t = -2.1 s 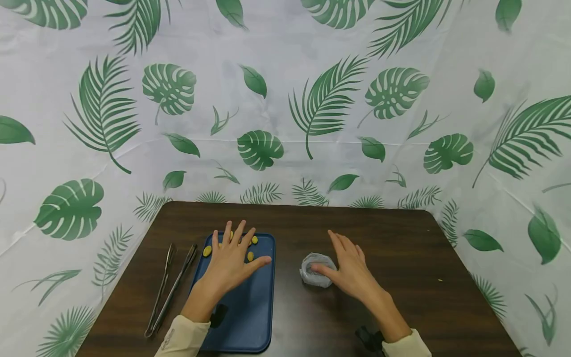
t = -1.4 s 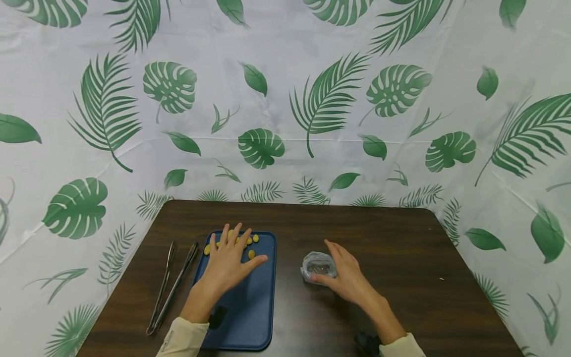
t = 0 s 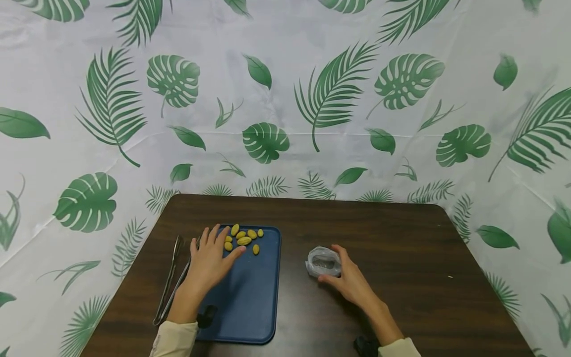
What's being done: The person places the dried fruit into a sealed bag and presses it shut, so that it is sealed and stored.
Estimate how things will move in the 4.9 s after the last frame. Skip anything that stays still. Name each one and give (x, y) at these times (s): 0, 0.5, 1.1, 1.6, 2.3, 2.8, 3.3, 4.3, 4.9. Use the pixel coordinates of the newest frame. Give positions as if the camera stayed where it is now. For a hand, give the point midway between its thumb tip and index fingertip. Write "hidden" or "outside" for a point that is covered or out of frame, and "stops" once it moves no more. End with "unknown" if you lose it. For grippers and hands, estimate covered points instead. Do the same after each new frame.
left hand: (239, 237) (224, 238) (208, 239) (201, 243) (188, 255) (184, 262) (180, 268) (174, 266) (177, 262)

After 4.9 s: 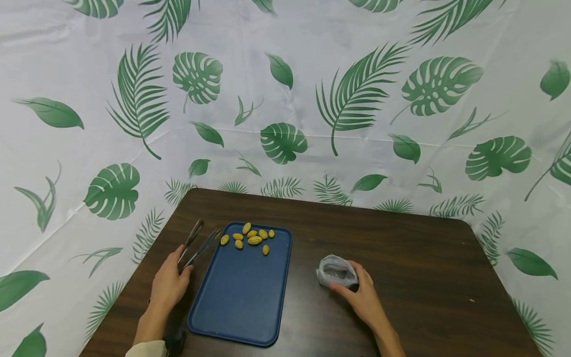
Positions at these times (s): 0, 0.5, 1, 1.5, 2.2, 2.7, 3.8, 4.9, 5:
metal tongs: (185, 262) (184, 262) (186, 264) (191, 265) (193, 264) (196, 263) (199, 261) (207, 253) (208, 253)
yellow dried fruit: (225, 240) (225, 240) (225, 240) (225, 240) (225, 240) (225, 240) (226, 237) (237, 224) (239, 223)
left hand: (189, 255) (188, 256) (192, 258) (200, 260) (199, 259) (202, 257) (205, 257) (215, 248) (216, 248)

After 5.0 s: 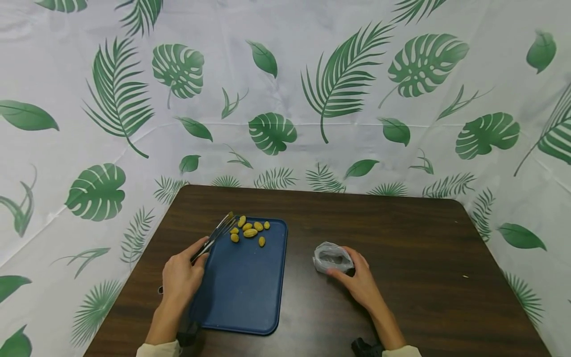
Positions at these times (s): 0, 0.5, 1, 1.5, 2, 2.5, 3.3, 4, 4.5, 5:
metal tongs: (202, 250) (214, 251) (228, 254) (238, 255) (247, 256) (256, 257) (273, 259) (287, 261) (296, 263) (300, 266)
yellow dried fruit: (231, 218) (244, 221) (259, 224) (269, 228) (281, 231) (290, 234) (306, 239) (322, 244) (330, 247) (333, 250)
left hand: (210, 244) (222, 247) (236, 250) (244, 251) (255, 253) (264, 255) (280, 258) (295, 261) (302, 264) (306, 266)

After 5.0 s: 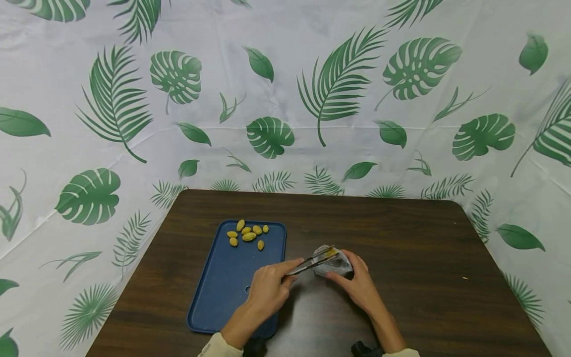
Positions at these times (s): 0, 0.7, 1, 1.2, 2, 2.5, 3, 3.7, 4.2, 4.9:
metal tongs: (297, 269) (293, 269) (290, 268) (285, 268) (273, 265) (266, 263) (263, 263) (254, 263) (248, 263) (244, 265)
left hand: (303, 269) (300, 267) (297, 266) (294, 266) (282, 262) (273, 260) (271, 260) (262, 260) (255, 259) (251, 259)

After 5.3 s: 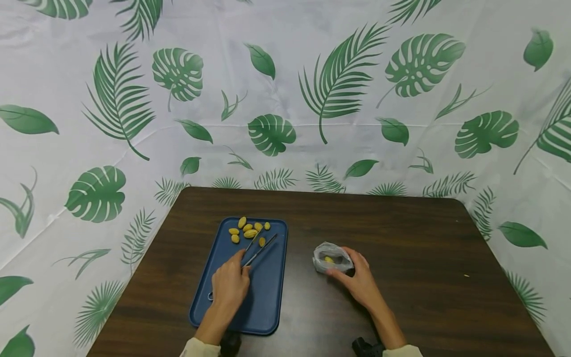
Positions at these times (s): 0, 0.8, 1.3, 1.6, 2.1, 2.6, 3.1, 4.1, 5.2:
metal tongs: (244, 264) (242, 263) (242, 263) (241, 263) (241, 263) (243, 259) (248, 259) (260, 259) (276, 260)
yellow dried fruit: (261, 242) (264, 242) (264, 242) (264, 241) (264, 242) (267, 236) (275, 233) (291, 234) (308, 237)
left hand: (250, 258) (248, 260) (248, 260) (247, 260) (247, 260) (250, 257) (256, 256) (268, 256) (285, 257)

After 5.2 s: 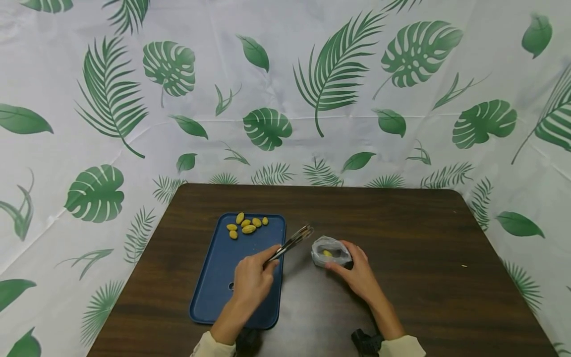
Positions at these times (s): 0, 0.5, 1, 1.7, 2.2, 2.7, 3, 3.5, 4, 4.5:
metal tongs: (274, 256) (282, 256) (286, 258) (290, 258) (291, 258) (285, 257) (281, 256) (271, 252) (258, 249) (250, 246)
yellow dried fruit: (305, 232) (314, 235) (319, 237) (323, 239) (325, 255) (325, 255) hidden hidden hidden hidden
left hand: (282, 252) (290, 254) (294, 255) (298, 257) (300, 257) (294, 255) (290, 254) (279, 250) (267, 245) (259, 243)

